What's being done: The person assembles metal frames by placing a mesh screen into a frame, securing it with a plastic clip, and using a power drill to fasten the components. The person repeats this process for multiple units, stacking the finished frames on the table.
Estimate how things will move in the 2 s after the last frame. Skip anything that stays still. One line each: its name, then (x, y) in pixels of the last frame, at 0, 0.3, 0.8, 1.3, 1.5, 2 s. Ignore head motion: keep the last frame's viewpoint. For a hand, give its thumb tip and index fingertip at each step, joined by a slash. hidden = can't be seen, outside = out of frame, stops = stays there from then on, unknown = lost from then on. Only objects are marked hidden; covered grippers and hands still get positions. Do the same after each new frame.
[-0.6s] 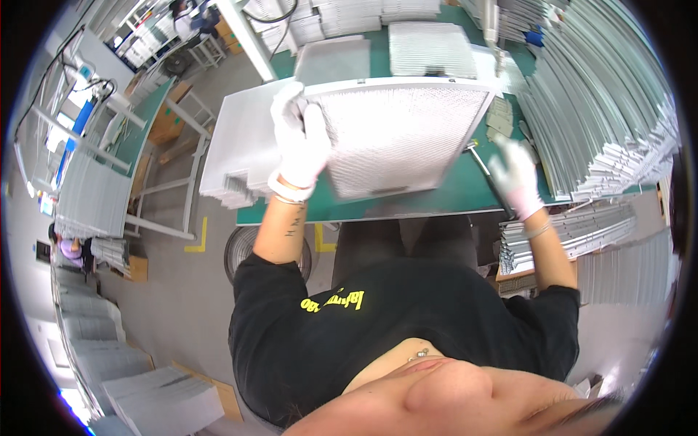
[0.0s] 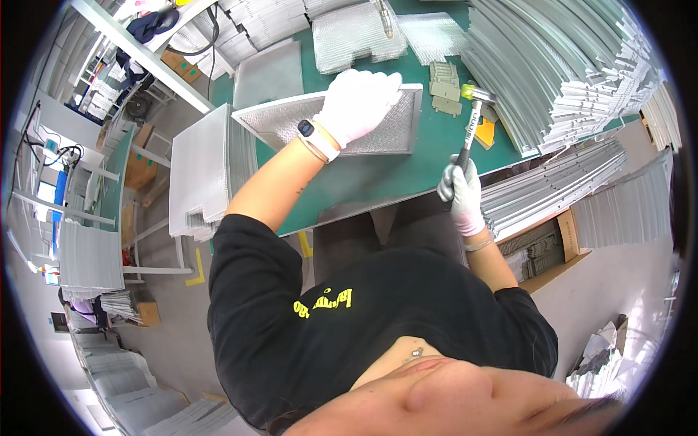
hammer with black grip and yellow-green tip: (469, 136) (456, 138) (514, 61) (478, 78) (452, 126) (439, 148)
left hand: (396, 95)/(398, 83) (390, 94)/(388, 85) (415, 103)/(391, 79) (418, 103)/(395, 81) (417, 101)/(391, 87) (421, 97)/(408, 102)
right hand: (458, 164)/(451, 161) (440, 161)/(427, 162) (520, 107)/(521, 70) (497, 130)/(487, 94) (473, 154)/(468, 128) outside

